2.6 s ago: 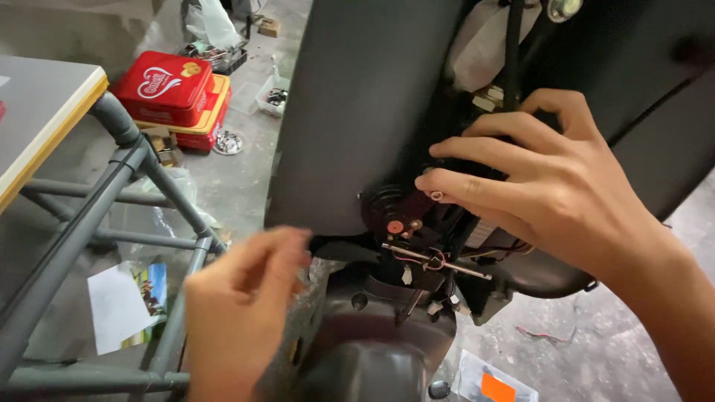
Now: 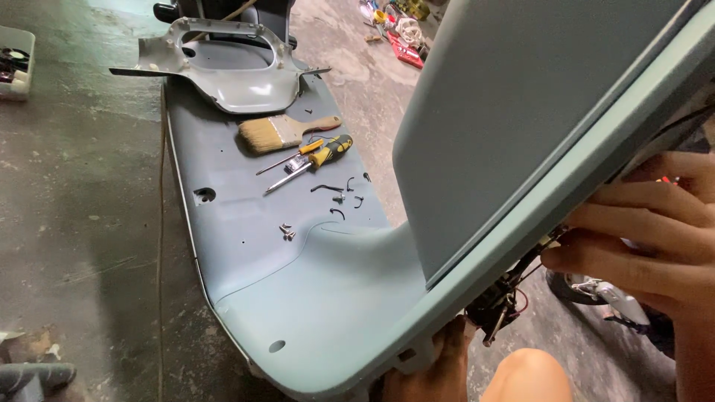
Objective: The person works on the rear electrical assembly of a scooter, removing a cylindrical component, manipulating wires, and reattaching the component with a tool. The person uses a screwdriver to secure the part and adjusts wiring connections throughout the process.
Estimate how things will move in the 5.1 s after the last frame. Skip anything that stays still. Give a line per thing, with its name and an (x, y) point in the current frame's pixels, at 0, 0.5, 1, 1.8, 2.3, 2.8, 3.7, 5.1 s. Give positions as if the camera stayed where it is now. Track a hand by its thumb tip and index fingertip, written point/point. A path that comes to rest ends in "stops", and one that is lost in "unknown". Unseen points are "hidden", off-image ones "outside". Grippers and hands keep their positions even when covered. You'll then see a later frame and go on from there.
black round horn with mounting bolt: (513, 264) (513, 264) (513, 264) (513, 264) (513, 264) (513, 264) (524, 233) (556, 201)
right hand: (553, 265)/(547, 258) (548, 243)/(553, 243) (614, 245)/(619, 228) outside outside outside outside outside

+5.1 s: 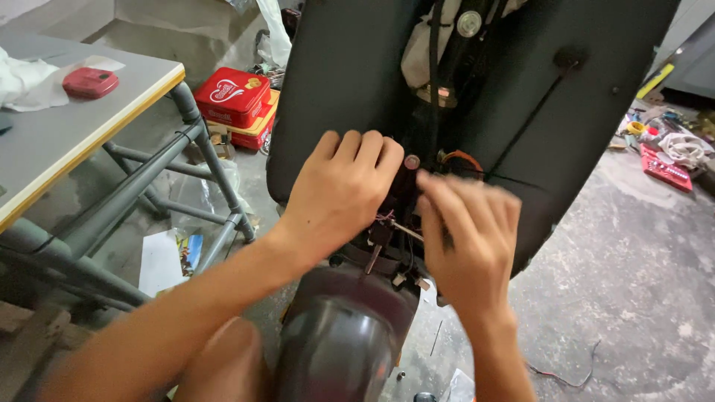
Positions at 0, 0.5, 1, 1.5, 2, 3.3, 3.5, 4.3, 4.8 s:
black round horn with mounting bolt: (404, 176) (399, 173) hidden hidden hidden (368, 169) (369, 166) (274, 185) (269, 209)
metal T-handle socket wrench: (390, 226) (390, 226) (390, 226) (390, 226) (390, 226) (390, 226) (390, 226) (382, 213) (392, 204)
left hand: (377, 163)/(378, 151) (396, 151)/(377, 164) (387, 156)/(372, 164) (383, 155)/(368, 157) (375, 159)/(365, 156) (365, 151)/(366, 131) (358, 156)/(360, 133) (273, 183)/(258, 156) (266, 206)/(256, 182)
right hand: (421, 200)/(423, 179) (405, 156)/(403, 133) (396, 151)/(390, 137) (391, 159)/(390, 138) (389, 153)/(388, 131) (383, 149)/(377, 123) (374, 148)/(365, 125) (376, 201)/(376, 186) (390, 200)/(390, 187)

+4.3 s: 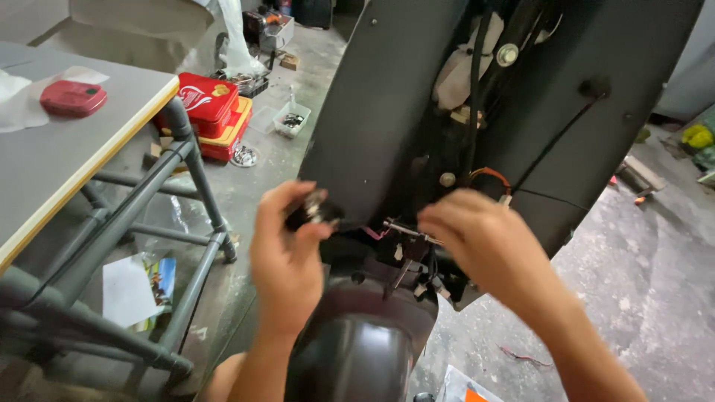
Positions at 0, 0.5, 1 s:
black round horn with mounting bolt: (312, 213) (294, 234) (311, 235)
metal T-handle socket wrench: (413, 234) (418, 224) (671, 257)
left hand: (326, 216)/(308, 188) (303, 236)/(292, 212) (324, 239)/(310, 215)
right hand: (427, 227)/(424, 213) (432, 224)/(432, 211) outside/(688, 259)

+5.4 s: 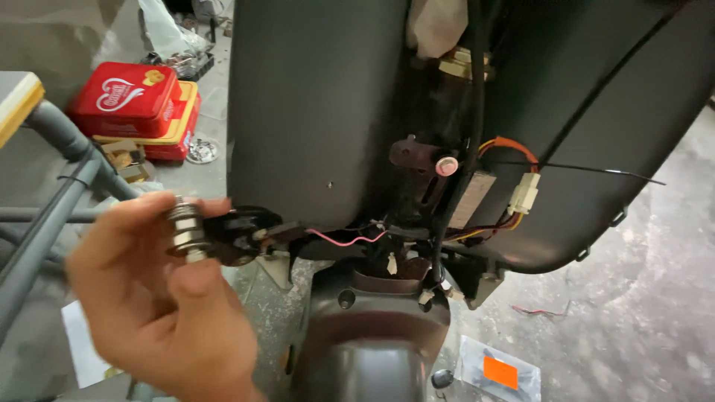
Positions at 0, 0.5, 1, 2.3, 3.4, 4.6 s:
black round horn with mounting bolt: (223, 232) (232, 236) (261, 219) (341, 244) (342, 233) (365, 264)
left hand: (209, 255)/(163, 219) (212, 261)/(167, 217) (251, 266)/(209, 193) (367, 262)/(334, 205) (340, 237)/(286, 186) (321, 260)/(321, 184)

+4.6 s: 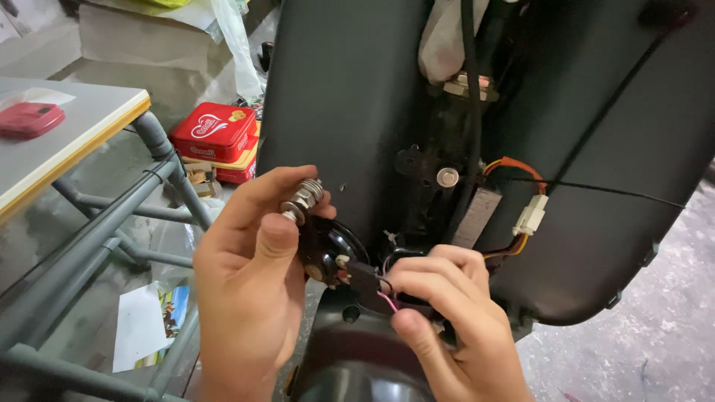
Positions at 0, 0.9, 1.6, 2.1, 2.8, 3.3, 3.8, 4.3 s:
black round horn with mounting bolt: (322, 239) (333, 237) (329, 193) (391, 209) (359, 210) (382, 218) (389, 222) (366, 205)
left hand: (277, 219)/(301, 174) (330, 219)/(316, 179) (355, 200)/(322, 164) (410, 221)/(393, 181) (355, 183)/(339, 147) (377, 201)/(356, 159) (378, 227)/(350, 179) (362, 211)/(317, 172)
right hand: (396, 311)/(395, 279) (416, 268)/(432, 246) (481, 325)/(479, 292) (437, 365)/(429, 316) (437, 363)/(428, 301) (442, 244)/(452, 232) (496, 241)/(501, 232) (529, 240)/(531, 214)

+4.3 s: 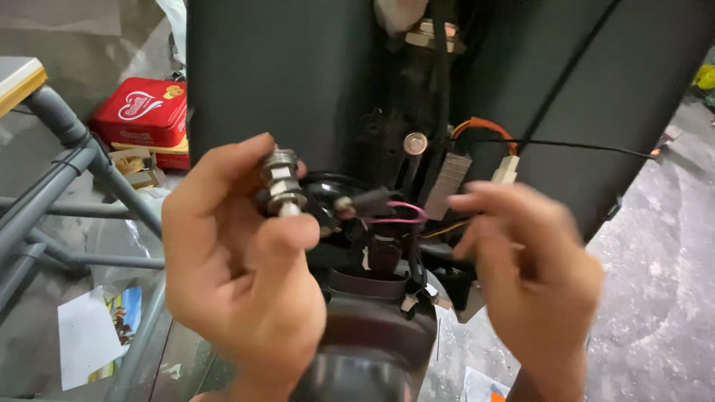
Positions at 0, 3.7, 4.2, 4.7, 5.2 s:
black round horn with mounting bolt: (313, 199) hidden (254, 293) (262, 238) (312, 134)
left hand: (306, 207)/(252, 163) (351, 385)/(360, 371) (261, 318)/(259, 270) (249, 251)/(233, 209) (332, 133)/(320, 93)
right hand: (495, 218)/(497, 190) (435, 329)/(425, 281) (369, 303)/(371, 274) (352, 308)/(367, 256) (420, 336)/(418, 300)

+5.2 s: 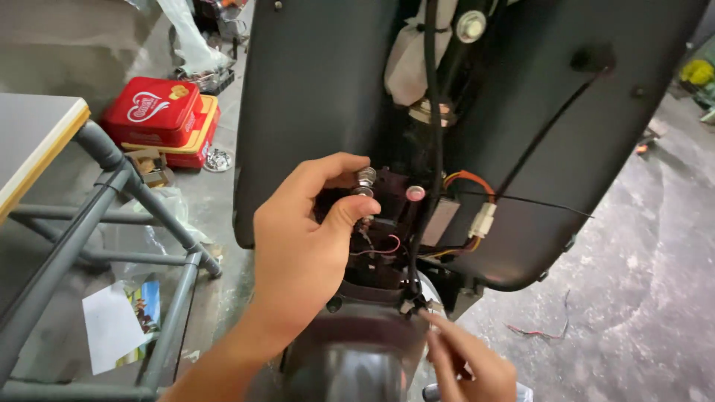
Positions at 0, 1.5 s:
black round horn with mounting bolt: (352, 195) (394, 205)
left hand: (368, 196)/(358, 162) (399, 185)/(389, 160)
right hand: (427, 342)/(426, 312) (446, 340)/(440, 316)

